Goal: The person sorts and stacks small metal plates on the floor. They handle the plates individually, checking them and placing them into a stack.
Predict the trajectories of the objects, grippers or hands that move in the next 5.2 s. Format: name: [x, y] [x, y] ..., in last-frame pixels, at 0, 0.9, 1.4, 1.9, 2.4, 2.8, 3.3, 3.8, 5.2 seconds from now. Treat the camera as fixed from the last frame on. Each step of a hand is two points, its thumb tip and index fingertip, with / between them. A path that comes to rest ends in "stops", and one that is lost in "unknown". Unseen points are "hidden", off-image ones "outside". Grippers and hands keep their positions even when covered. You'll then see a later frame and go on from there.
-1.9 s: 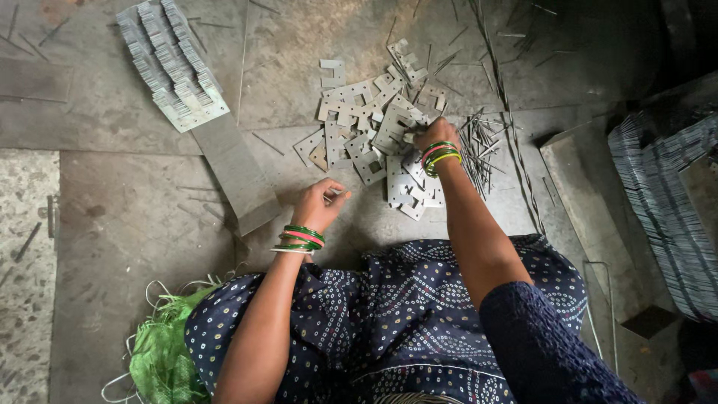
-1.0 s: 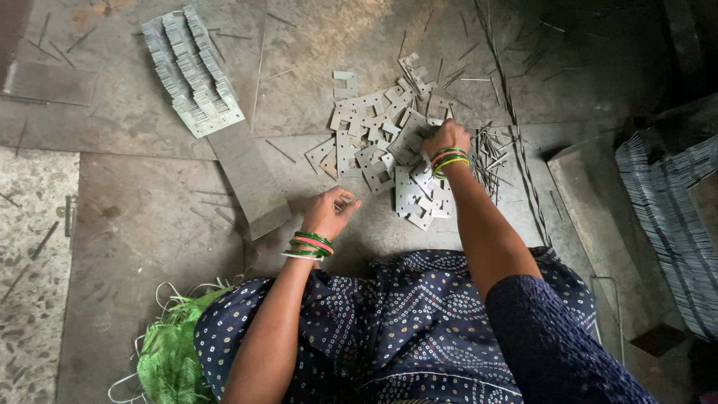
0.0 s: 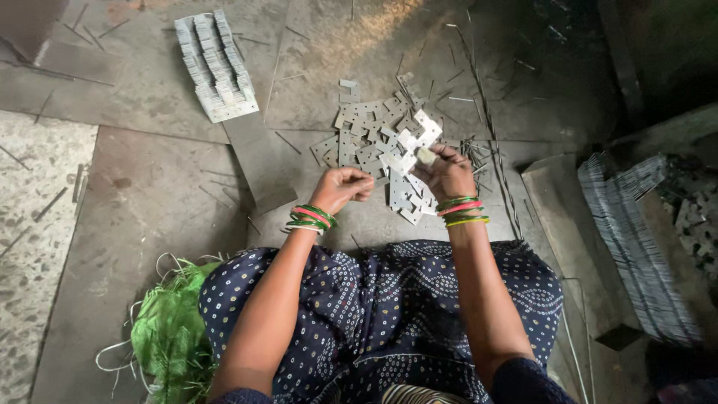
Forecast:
E-shaped metal plate: [413, 140] [394, 157] [391, 158] [388, 208] outside hidden hidden hidden hidden
left hand: [367, 183]/[370, 180] [373, 181]/[379, 175] [372, 185]/[373, 182] [338, 165]/[325, 161] [315, 158]/[303, 155] [335, 165]/[326, 161] [349, 172]/[345, 172] [352, 176]/[348, 176] [356, 168]/[364, 168]
right hand: [432, 158]/[431, 148] [417, 172]/[415, 161] [413, 172]/[413, 164] [388, 176]/[387, 176] [295, 11]/outside [437, 187]/[431, 177] [430, 198]/[445, 192] [435, 195]/[449, 187] [431, 194]/[429, 185]

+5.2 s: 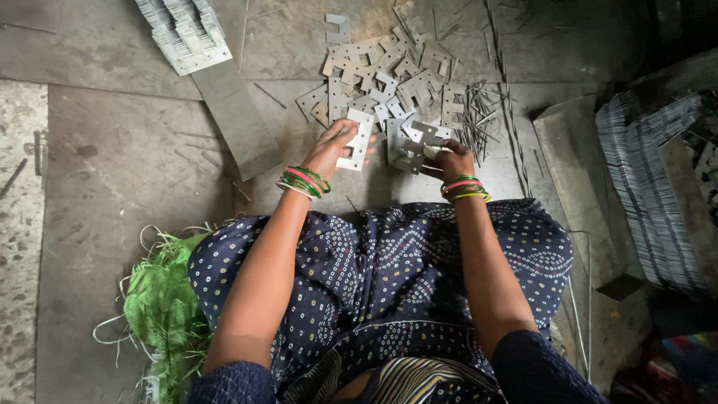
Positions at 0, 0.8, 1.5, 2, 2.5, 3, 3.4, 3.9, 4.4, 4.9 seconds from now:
small stack of E-shaped metal plates: [356, 140] [358, 144] [339, 143] [336, 143] [338, 148] [339, 149] [336, 147] [343, 148] [345, 143] [355, 142]
left hand: [354, 127]/[363, 127] [357, 143]/[360, 122] [350, 138]/[339, 114] [346, 141]/[336, 121] [348, 139]/[341, 126] [345, 136]/[344, 131] [344, 129]/[343, 129] [347, 143]/[343, 123] [346, 126]/[359, 128] [352, 118]/[363, 120]
right hand: [436, 154]/[435, 143] [437, 145]/[435, 134] [392, 150]/[401, 143] [393, 163]/[404, 153] [406, 143]/[411, 141] [393, 148]/[407, 139] [401, 158]/[396, 145] [422, 160]/[417, 137] [424, 145]/[423, 140] [432, 101]/[418, 86]

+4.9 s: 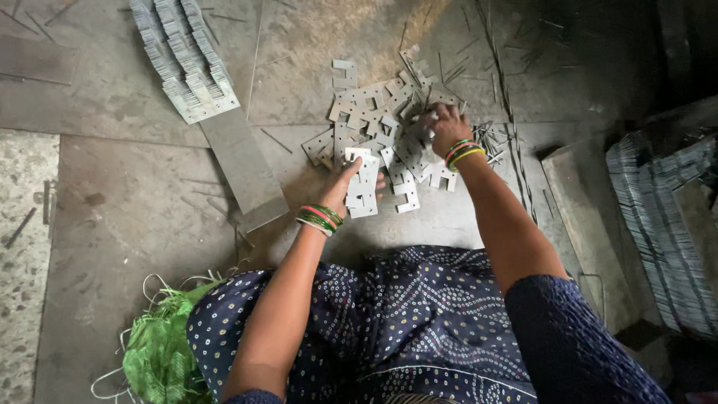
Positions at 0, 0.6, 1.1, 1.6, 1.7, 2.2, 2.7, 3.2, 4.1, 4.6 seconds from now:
small stack of E-shaped metal plates: [361, 183] [356, 178] [354, 179] [354, 178] [358, 181] [350, 176] stops
left hand: [359, 160]/[370, 161] [352, 153]/[359, 149] [357, 159]/[354, 149] [343, 150]/[366, 159] [349, 156]/[360, 156] [359, 158]/[361, 159] [348, 144]/[360, 155] [352, 146]/[359, 155] [357, 153]/[361, 155] [344, 146]/[362, 161]
right hand: [438, 138]/[425, 123] [433, 138]/[419, 121] [438, 148]/[424, 124] [416, 157]/[425, 140] [408, 159]/[420, 139] [427, 150]/[424, 140] [398, 183]/[422, 167] [442, 180]/[443, 158] [412, 173]/[424, 168] [390, 174]/[409, 161]

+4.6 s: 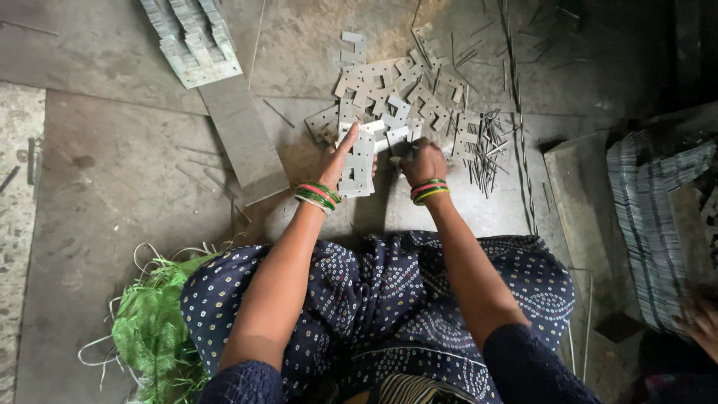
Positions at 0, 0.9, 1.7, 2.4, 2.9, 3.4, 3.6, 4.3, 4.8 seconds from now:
small stack of E-shaped metal plates: [357, 160] [347, 155] [345, 155] [345, 151] [342, 150] [343, 154] [345, 152] [335, 152] [337, 147]
left hand: [354, 127]/[370, 144] [349, 130]/[358, 136] [350, 139]/[357, 142] [321, 118]/[349, 127] [332, 118]/[351, 129] [336, 126]/[349, 130] [332, 123]/[344, 125] [319, 122]/[337, 126] [307, 120]/[330, 121]
right hand: [397, 160]/[417, 147] [386, 157]/[401, 142] [398, 126]/[417, 111] [406, 145]/[405, 121] [420, 138]/[417, 133] [401, 160]/[402, 134] [408, 142]/[407, 134] [386, 125]/[390, 98] [373, 137]/[362, 119]

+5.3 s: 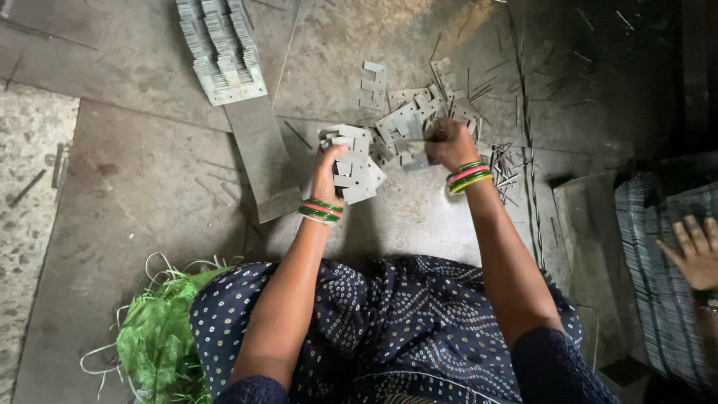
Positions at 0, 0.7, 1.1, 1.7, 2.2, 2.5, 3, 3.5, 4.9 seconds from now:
left hand: [340, 145]/[347, 147] [331, 139]/[343, 139] [327, 137]/[345, 136] [339, 144]/[348, 141] [334, 139]/[350, 138] [343, 147]/[353, 148] [349, 146]/[360, 148] [354, 155]/[357, 149] [340, 143]/[353, 144]
right hand: [426, 144]/[426, 134] [412, 146]/[410, 137] [376, 149]/[370, 132] [378, 156]/[377, 155] [423, 143]/[424, 126] [452, 154]/[452, 131] [437, 143]/[430, 130] [425, 123]/[421, 114] [428, 157]/[433, 134]

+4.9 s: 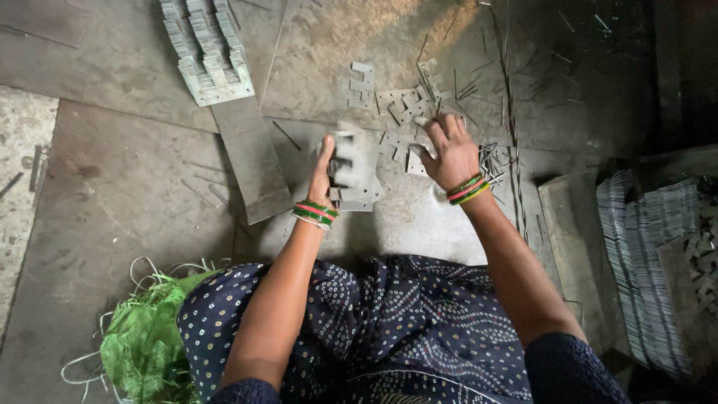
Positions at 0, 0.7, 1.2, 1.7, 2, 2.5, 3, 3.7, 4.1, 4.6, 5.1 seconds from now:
small stack of E-shaped metal plates: [353, 172] [357, 169] [354, 169] [350, 167] [351, 168] [353, 169] [357, 181] [394, 211] [378, 203] [390, 198] [383, 197]
E-shaped metal plate: [418, 160] [372, 164] [374, 162] [373, 160] [437, 25] [437, 25] [437, 25] [437, 25] [437, 25] [437, 25] hidden
E-shaped metal plate: [397, 146] [404, 143] [410, 174] [398, 157] [385, 151] [390, 139] [392, 175] hidden hidden hidden hidden
left hand: [331, 140]/[344, 141] [339, 144]/[354, 148] [342, 145]/[354, 145] [342, 146]/[354, 145] [343, 147]/[355, 142] [342, 142]/[356, 142] [365, 174]/[360, 158] [376, 229]/[384, 189] [382, 221]/[367, 173] [371, 172]/[367, 161] [358, 165]/[366, 157]
right hand: [420, 152]/[424, 128] [412, 153]/[412, 131] [417, 165]/[418, 157] [409, 169]/[410, 154] [405, 163]/[404, 144] [402, 155]/[410, 149] [376, 190]/[388, 160] [385, 236]/[415, 185] [385, 222]/[406, 187] [382, 222]/[425, 175] [380, 222]/[415, 175]

